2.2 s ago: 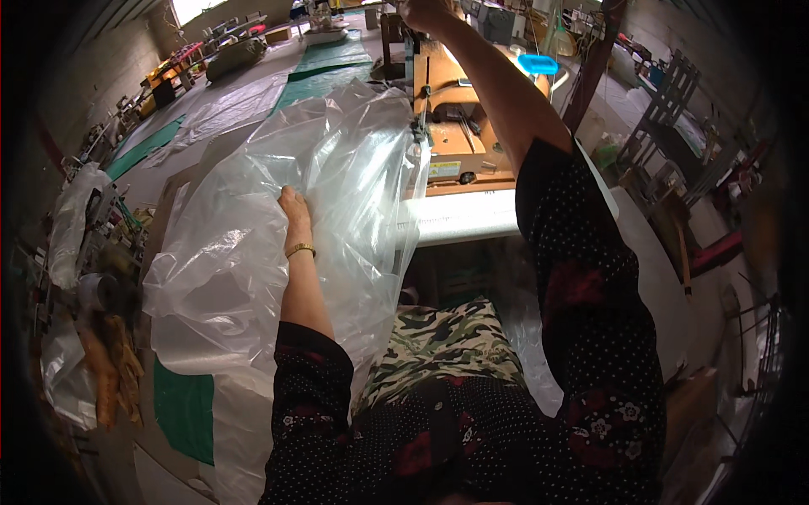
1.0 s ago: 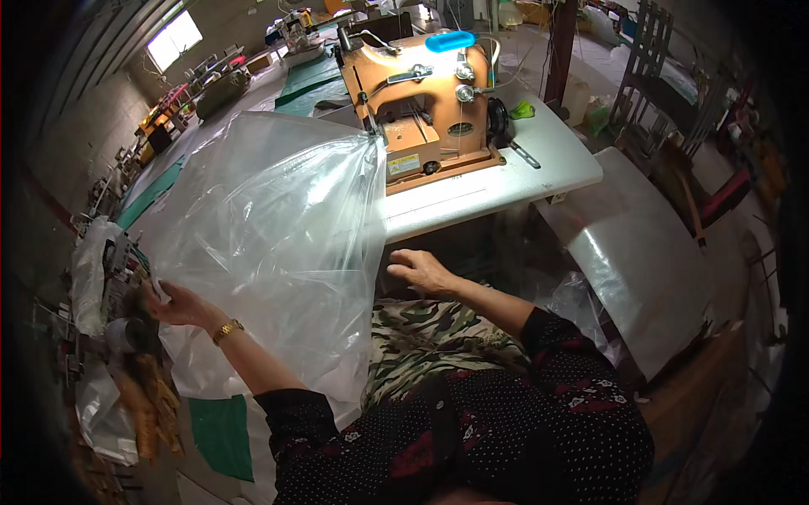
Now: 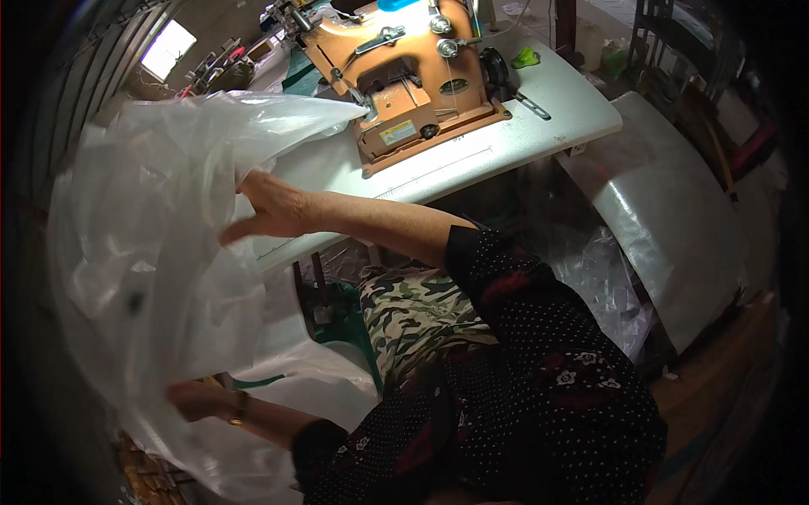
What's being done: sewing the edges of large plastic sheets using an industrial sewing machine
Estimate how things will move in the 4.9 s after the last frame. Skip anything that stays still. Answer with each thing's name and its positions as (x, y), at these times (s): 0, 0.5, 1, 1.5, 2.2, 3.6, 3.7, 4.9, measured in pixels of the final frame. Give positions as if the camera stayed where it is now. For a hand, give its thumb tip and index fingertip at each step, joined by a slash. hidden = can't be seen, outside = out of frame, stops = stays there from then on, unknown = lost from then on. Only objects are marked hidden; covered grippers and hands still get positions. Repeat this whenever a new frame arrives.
large translucent plastic sheet: (171, 252) (156, 258) (162, 265) (158, 265) (257, 271) (280, 254) (279, 254) (286, 252)
right hand: (228, 240)/(214, 191) (250, 231)/(221, 205) (226, 233)/(206, 169) (212, 217)/(190, 204) (387, 385)/(366, 369) (415, 236)/(426, 251) (416, 235)/(427, 251) (383, 233)/(408, 225)

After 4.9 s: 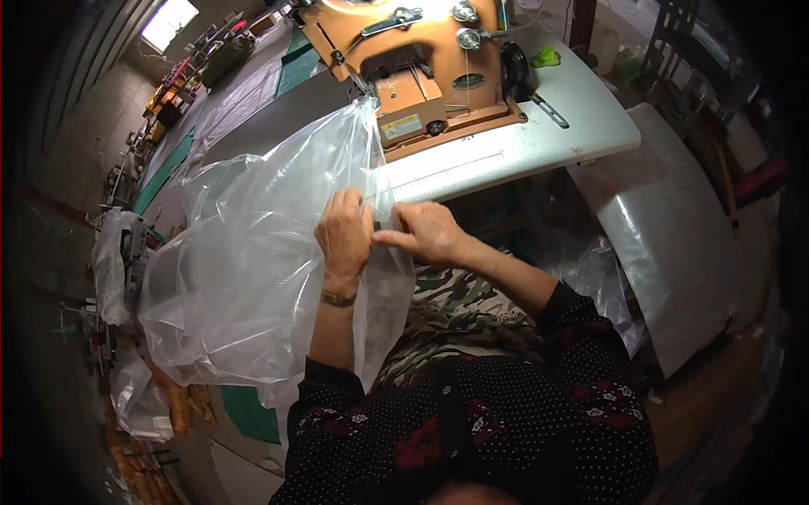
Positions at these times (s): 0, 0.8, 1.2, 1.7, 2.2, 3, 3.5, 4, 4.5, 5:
slim metal tweezers: (420, 85) (420, 85) (420, 85) (420, 85) (418, 76) (399, 125) (385, 122) (379, 112) (380, 114) (376, 107)
left hand: (366, 207)/(359, 203) (388, 234)/(377, 240) (387, 240)/(381, 243) (373, 124)/(364, 118) (366, 123)/(363, 120) (361, 113)/(363, 105) (360, 115)/(364, 105) (364, 123)/(365, 117) (362, 119)/(365, 106) (373, 121)/(381, 115)
right hand: (378, 238)/(406, 229) (380, 290)/(391, 285) (393, 208)/(384, 197) (387, 214)/(392, 211) (412, 97)/(424, 89) (411, 142)/(418, 157) (395, 139)/(389, 149) (379, 132)/(368, 134) (385, 135)/(378, 139) (387, 132)/(394, 131)

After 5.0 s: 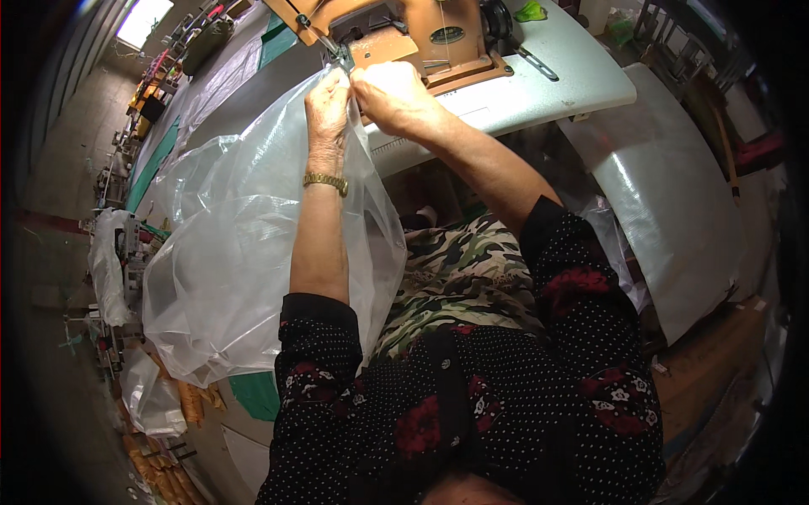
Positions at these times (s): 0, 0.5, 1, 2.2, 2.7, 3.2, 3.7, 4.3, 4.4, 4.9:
large translucent plastic sheet: (259, 234) (267, 233) stops
right hand: (363, 93)/(370, 91) (372, 75)/(366, 63) (371, 87)/(374, 82) (378, 90)/(373, 78) (373, 87)/(373, 78) (372, 90)/(369, 80) (373, 94)/(365, 78) (374, 83)/(372, 75) (384, 81)/(380, 74) (373, 79)/(361, 68)

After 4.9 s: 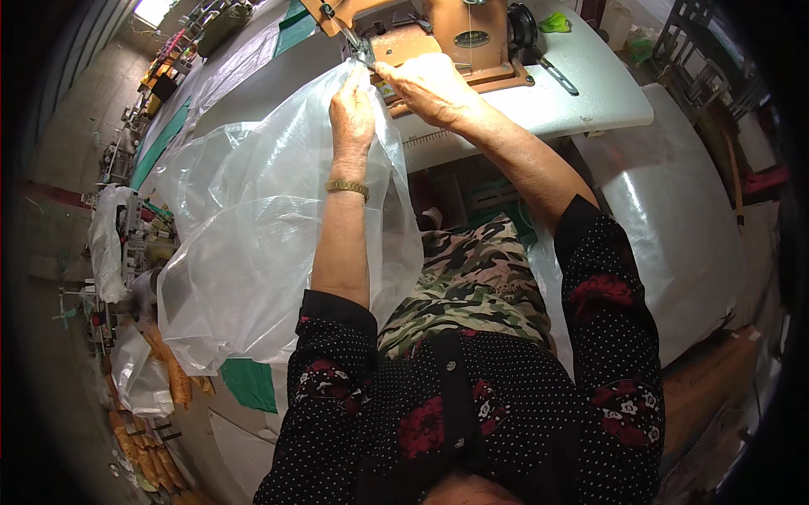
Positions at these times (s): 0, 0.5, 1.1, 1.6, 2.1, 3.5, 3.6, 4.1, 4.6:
large translucent plastic sheet: (278, 221) (277, 222) (270, 217) (270, 221) (277, 226) (273, 222) (274, 222) (290, 230) (284, 256)
slim metal tweezers: (374, 69) (374, 71) (398, 29) (409, 35) (420, 42) stops
left hand: (361, 82)/(363, 67) (365, 82)/(365, 71) (366, 89)/(367, 67) (368, 85)/(369, 69) (363, 85)/(367, 69) (372, 82)/(376, 91) (371, 84)/(376, 92) (384, 231)/(372, 226) (335, 358)/(316, 342)
right hand: (393, 77)/(382, 64) (396, 78)/(385, 68) (401, 33)/(407, 33) outside (382, 139)/(394, 131) (386, 162)/(396, 173) (391, 162)/(400, 173) (435, 201)/(435, 193) (355, 244)/(381, 237)

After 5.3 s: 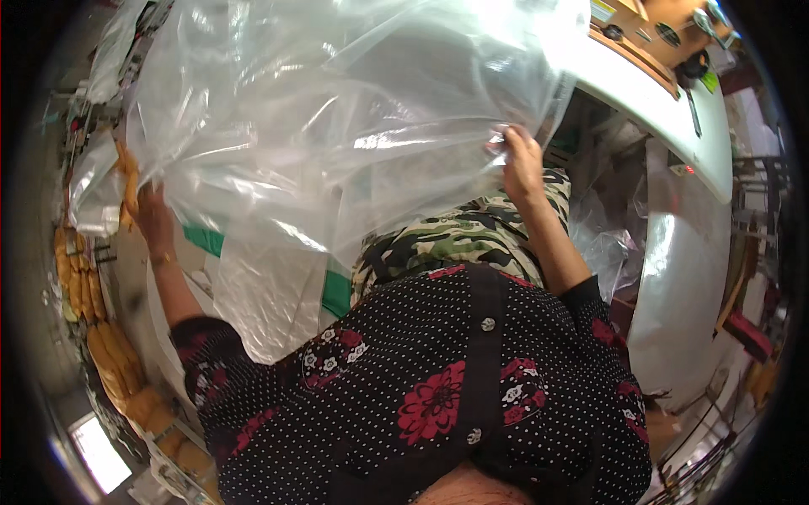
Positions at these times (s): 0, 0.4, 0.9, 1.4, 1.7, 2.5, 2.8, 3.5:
large translucent plastic sheet: (335, 114) (342, 129) (356, 77) (333, 118) (327, 123) (337, 152) (368, 110) (369, 83)
left hand: (157, 195)/(159, 180) (220, 176)/(205, 184) (348, 209)/(334, 169) (316, 199)/(294, 208) (328, 232)/(332, 237) (117, 277)/(114, 278) (266, 247)/(258, 182) (472, 116)/(470, 103)
right hand: (507, 129)/(495, 126) (466, 167)/(458, 162) (447, 171)/(441, 168) (403, 166)/(397, 182) (365, 141)/(359, 163) (525, 102)/(498, 114) (400, 203)/(403, 211) (515, 137)/(527, 134)

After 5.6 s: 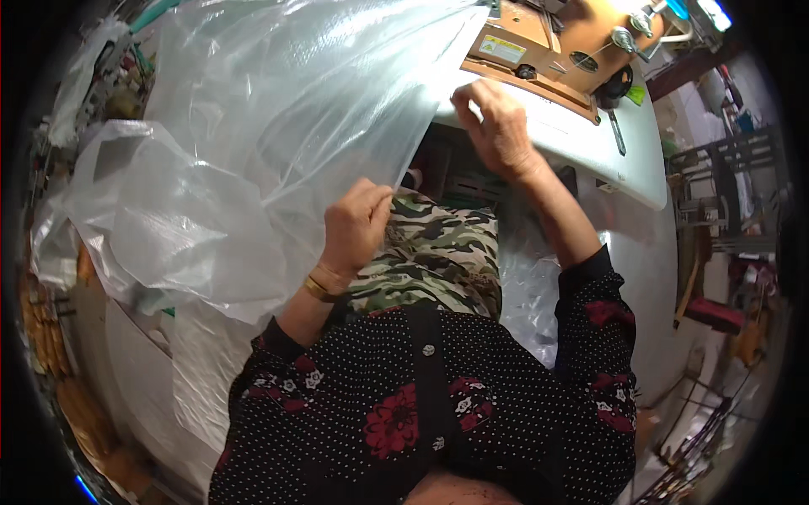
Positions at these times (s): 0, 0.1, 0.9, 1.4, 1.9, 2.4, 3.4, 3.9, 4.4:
large translucent plastic sheet: (265, 151) (262, 163) (261, 165) (260, 133) (266, 133) (278, 138) (322, 92) (307, 81) (299, 133)
left hand: (386, 201)/(386, 195) (384, 200)/(389, 189) (387, 181)/(382, 166) (369, 177)/(369, 165) (354, 178)/(366, 145) (389, 180)/(404, 164) (449, 178)/(462, 169) (452, 89)/(461, 82) (432, 163)/(421, 117)
right hand: (447, 111)/(446, 105) (452, 89)/(447, 79) (430, 117)/(427, 106) (459, 55)/(465, 46) (463, 39)/(473, 31) (470, 31)/(469, 21) (477, 39)/(477, 22) (479, 39)/(479, 18) (489, 78)/(495, 45)

